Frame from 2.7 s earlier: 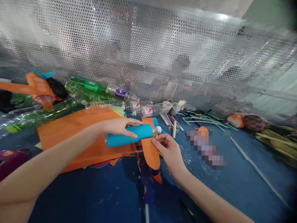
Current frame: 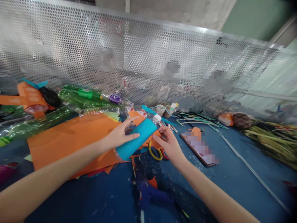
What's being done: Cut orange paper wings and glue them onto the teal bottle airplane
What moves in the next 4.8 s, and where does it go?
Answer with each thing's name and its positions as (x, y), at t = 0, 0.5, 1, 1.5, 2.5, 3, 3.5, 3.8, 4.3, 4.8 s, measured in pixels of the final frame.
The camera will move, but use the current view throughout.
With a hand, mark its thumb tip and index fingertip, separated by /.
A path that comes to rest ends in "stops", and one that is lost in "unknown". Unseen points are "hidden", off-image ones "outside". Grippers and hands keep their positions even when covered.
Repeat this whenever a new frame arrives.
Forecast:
teal bottle airplane: (137, 138) (139, 146) (135, 150) (134, 152) (134, 145) (134, 145) (134, 145) (134, 145) (130, 138) (122, 127)
left hand: (140, 136)/(138, 118) (138, 128)/(137, 114) stops
right hand: (154, 135)/(159, 132) (158, 132)/(160, 130) (156, 134)/(156, 133) (154, 135)/(154, 135) (149, 140)/(148, 141) (149, 141)/(149, 142) (153, 136)/(150, 139) (152, 137)/(151, 141) (156, 146)/(160, 151) (165, 201)/(154, 178)

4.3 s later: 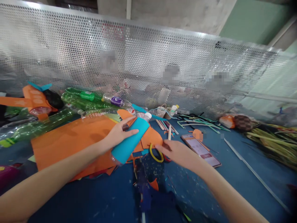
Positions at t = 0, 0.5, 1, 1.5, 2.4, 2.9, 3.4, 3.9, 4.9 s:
teal bottle airplane: (131, 139) (123, 129) (120, 125) (114, 118) (98, 120) (100, 125) (103, 123) (101, 123) (101, 123)
dark blue glue gun: (147, 191) (147, 191) (177, 164) (171, 136) (168, 131) stops
left hand: (138, 130)/(137, 117) (127, 118)/(122, 111) (124, 115)/(118, 109) (116, 109)/(109, 103) (104, 112)/(101, 102) (106, 123)/(111, 109) (112, 117)/(115, 110) (138, 138)/(146, 139) (144, 132)/(144, 134)
right hand: (157, 148)/(161, 153) (166, 203)/(155, 180) (194, 172)/(181, 158) (180, 142)/(177, 138) (172, 135)/(172, 129) (161, 144)/(159, 143) (160, 145)/(158, 144) (158, 150)/(155, 148) (156, 152)/(151, 144)

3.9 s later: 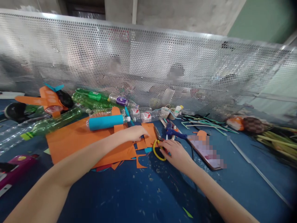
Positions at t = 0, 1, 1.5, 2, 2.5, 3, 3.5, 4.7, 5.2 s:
small rectangular orange paper: (150, 134) (151, 132) (152, 137) (139, 164) (138, 164) (144, 169) (146, 171) (148, 175) (147, 172)
left hand: (142, 137)/(150, 138) (148, 131)/(148, 133) (145, 140)/(152, 136) (140, 180)/(142, 177) (132, 180)/(136, 178) (132, 181)/(136, 179) (130, 181)/(137, 176) (129, 174)/(132, 175) (131, 173)/(132, 175)
right hand: (162, 149)/(159, 147) (159, 151)/(155, 143) (159, 156)/(157, 150) (149, 199)/(151, 189) (156, 178)/(153, 182) (158, 185)/(153, 184) (160, 188)/(156, 184) (160, 191)/(171, 194) (164, 183)/(166, 188)

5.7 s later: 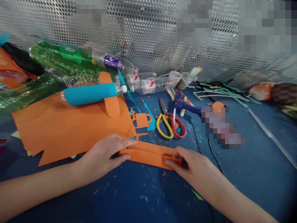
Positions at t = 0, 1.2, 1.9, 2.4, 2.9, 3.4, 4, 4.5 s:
left hand: (128, 154)/(136, 143) (129, 154)/(133, 145) (130, 152)/(132, 139) (127, 149)/(133, 137) (127, 146)/(133, 139) (127, 148)/(135, 141) (127, 148)/(134, 146) (133, 158)/(143, 156)
right hand: (169, 159)/(176, 164) (168, 162)/(175, 164) (173, 156)/(174, 151) (174, 153)/(174, 153) (173, 150)/(176, 152) (174, 151)/(176, 153) (174, 151)/(175, 153) (174, 151)/(174, 150)

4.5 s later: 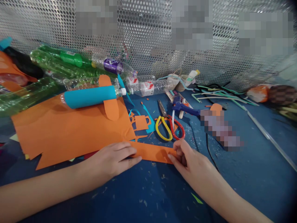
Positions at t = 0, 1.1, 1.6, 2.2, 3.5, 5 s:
right hand: (173, 153)/(173, 152) (154, 179)/(144, 161) (154, 178)/(145, 161) (154, 178)/(145, 161) (167, 168)/(168, 173) (166, 164)/(160, 154)

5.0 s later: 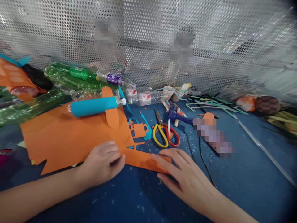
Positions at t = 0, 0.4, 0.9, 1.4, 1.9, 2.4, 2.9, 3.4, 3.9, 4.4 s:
small rectangular orange paper: (144, 160) (141, 159) (141, 160) (142, 159) (144, 161) (146, 161) (147, 179) (162, 179) (157, 158) (149, 136)
left hand: (123, 154)/(113, 166) (121, 151)/(108, 167) (118, 150)/(106, 165) (130, 162)/(134, 145) (130, 165)/(128, 154) (128, 164)/(129, 161) (127, 182)/(137, 161) (161, 165)/(161, 148) (152, 148)/(155, 124) (144, 135)/(145, 117)
right hand: (162, 169)/(157, 160) (158, 172)/(148, 164) (159, 172)/(148, 165) (160, 170)/(150, 159) (161, 170)/(153, 151) (163, 169)/(154, 157) (174, 164)/(161, 168) (174, 155)/(166, 160) (166, 150)/(160, 136) (166, 136)/(170, 135)

